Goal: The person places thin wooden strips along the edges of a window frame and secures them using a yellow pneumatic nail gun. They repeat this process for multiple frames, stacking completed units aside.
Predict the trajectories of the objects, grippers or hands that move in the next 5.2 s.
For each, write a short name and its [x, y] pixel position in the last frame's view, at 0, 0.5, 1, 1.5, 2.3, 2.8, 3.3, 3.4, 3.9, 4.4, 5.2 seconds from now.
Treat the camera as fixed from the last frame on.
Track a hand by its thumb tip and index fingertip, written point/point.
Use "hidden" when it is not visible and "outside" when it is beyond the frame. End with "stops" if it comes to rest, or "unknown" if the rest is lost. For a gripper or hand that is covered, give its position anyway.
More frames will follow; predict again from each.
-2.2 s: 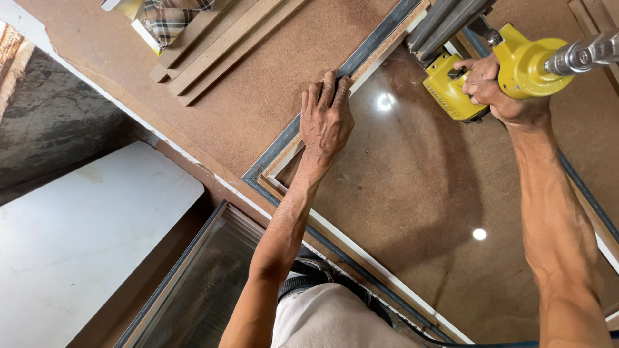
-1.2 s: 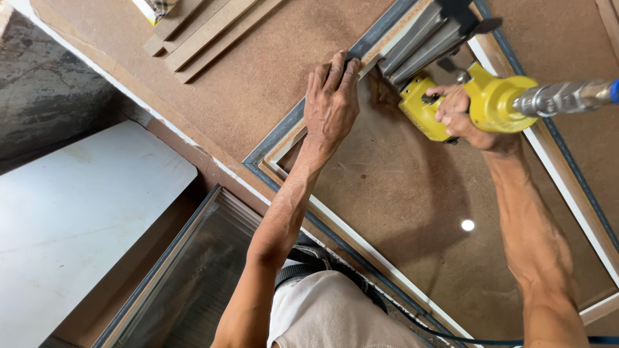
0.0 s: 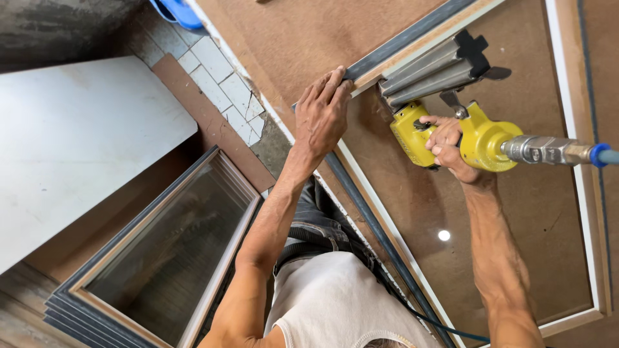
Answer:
yellow pneumatic nail gun: [447, 128] [425, 134] [438, 166] [490, 323] outside stops
gray-edged glass window frame: [464, 169] [464, 169] [464, 169] [464, 169] [440, 193] [432, 180] [466, 246] [481, 274] outside outside [218, 214]
left hand: [347, 93]/[351, 80] [351, 96]/[349, 80] [339, 92]/[341, 79] [356, 78]/[356, 60] [548, 165]/[568, 139] [535, 175]/[544, 135] outside outside outside outside [263, 302]/[254, 288]
right hand: [440, 144]/[452, 142] [423, 147]/[430, 148] [435, 181]/[445, 181] [496, 339]/[496, 338] [379, 293]/[375, 284] [362, 259]/[356, 253] outside/[415, 332] outside outside outside [122, 200]/[134, 202]

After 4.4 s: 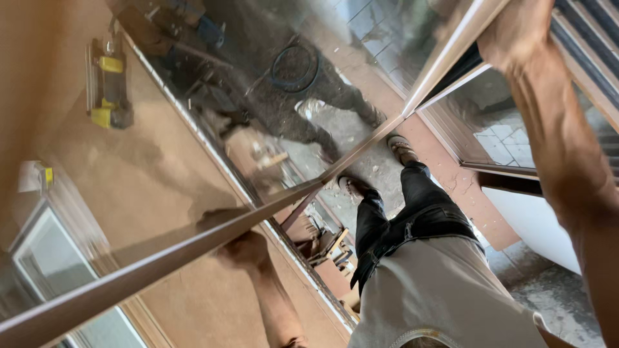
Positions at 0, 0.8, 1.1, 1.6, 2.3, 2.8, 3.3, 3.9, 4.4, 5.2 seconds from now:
gray-edged glass window frame: [251, 106] [454, 191] [459, 188] [510, 179] hidden hidden hidden hidden hidden hidden
gray-edged glass window frame: [63, 280] [63, 280] [63, 280] [63, 280] [63, 280] [63, 280] outside outside [198, 253] [192, 251]
left hand: [218, 227]/[229, 219] [401, 87]/[412, 113] [429, 77]/[437, 108] [443, 49]/[456, 56] [199, 296]/[204, 288] outside outside outside outside [163, 295]/[160, 300]
right hand: [551, 1]/[519, 8] [544, 269]/[537, 252] [554, 257]/[536, 238] [571, 231]/[534, 216] [198, 145]/[199, 153] [60, 217]/[56, 219] [42, 226]/[42, 215] [70, 180]/[73, 174] [162, 110]/[162, 106] [254, 176]/[263, 174]

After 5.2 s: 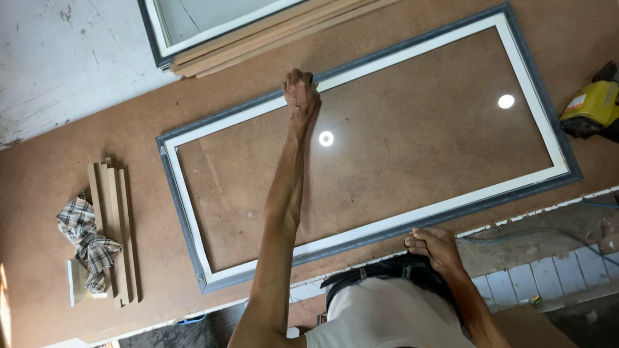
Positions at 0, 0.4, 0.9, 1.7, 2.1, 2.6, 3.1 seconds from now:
yellow pneumatic nail gun: [595, 106] [595, 106] [595, 106] [608, 107] [603, 109] stops
long thin wooden strip: hidden hidden [306, 19] [323, 87] [326, 92] [326, 93] [333, 87]
left hand: [320, 76]/[314, 68] [316, 46]/[310, 35] [310, 7]/[312, 11] [289, 105]/[291, 97] [291, 108]/[290, 100] [287, 107]/[287, 101] [421, 56]/[422, 49]
right hand: [416, 229]/[412, 233] [586, 164]/[575, 160] [614, 130]/[609, 130] outside outside outside [613, 108]/[616, 113]

